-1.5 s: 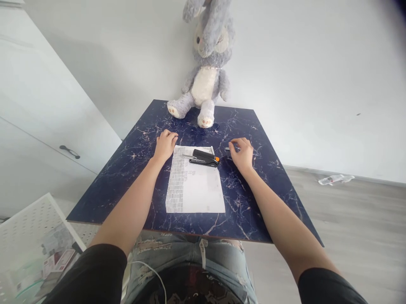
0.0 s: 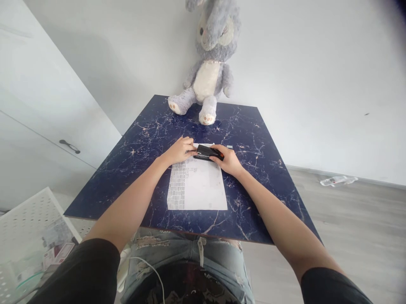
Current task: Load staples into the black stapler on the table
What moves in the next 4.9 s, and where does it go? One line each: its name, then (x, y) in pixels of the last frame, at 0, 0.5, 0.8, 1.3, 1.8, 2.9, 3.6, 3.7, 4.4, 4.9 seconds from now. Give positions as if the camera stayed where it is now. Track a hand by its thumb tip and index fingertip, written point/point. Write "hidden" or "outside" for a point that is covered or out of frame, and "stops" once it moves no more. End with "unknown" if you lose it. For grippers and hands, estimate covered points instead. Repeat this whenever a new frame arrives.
black stapler with orange button: (208, 153) (208, 153) (208, 153) (217, 149) (218, 151) (211, 158) (215, 152) (211, 156) (206, 173) (224, 177)
white printed paper sheet: (197, 177) (197, 177) (197, 177) (197, 177) (197, 177) (197, 177) (197, 177) (197, 177) (201, 180) (220, 183)
left hand: (197, 153)/(196, 153) (197, 155)/(195, 155) (197, 154)/(197, 153) (198, 151)/(198, 150) (201, 155)/(199, 153) (202, 161)/(204, 151) (198, 147)/(200, 150) (195, 145)/(199, 148) (188, 140)/(193, 142) (189, 141)/(194, 144)
right hand: (211, 157)/(209, 149) (211, 157)/(209, 149) (211, 157)/(209, 149) (219, 149)/(218, 144) (221, 149)/(219, 145) (210, 159)/(209, 152) (214, 153)/(215, 147) (210, 158)/(210, 151) (207, 178)/(211, 174) (227, 182)/(227, 181)

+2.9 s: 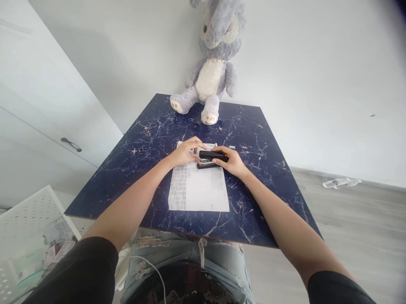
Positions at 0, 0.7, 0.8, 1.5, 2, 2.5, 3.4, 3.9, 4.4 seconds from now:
black stapler with orange button: (213, 158) (217, 152) (213, 156) (207, 173) (226, 177) (229, 180) stops
white printed paper sheet: (199, 178) (199, 178) (199, 178) (202, 181) (221, 184) stops
left hand: (204, 162)/(206, 151) (200, 147)/(202, 150) (197, 144)/(201, 148) (190, 139)/(195, 142) (191, 141)/(196, 144) (192, 142)/(197, 145) (193, 141)/(197, 143) (117, 124)/(122, 139) (105, 127)/(116, 141)
right hand: (213, 159)/(212, 152) (216, 153)/(217, 147) (212, 158)/(213, 151) (209, 179)/(213, 174) (230, 183)/(229, 182) (235, 146)/(248, 157) (219, 155)/(218, 146) (190, 150)/(190, 140) (174, 146)/(171, 137)

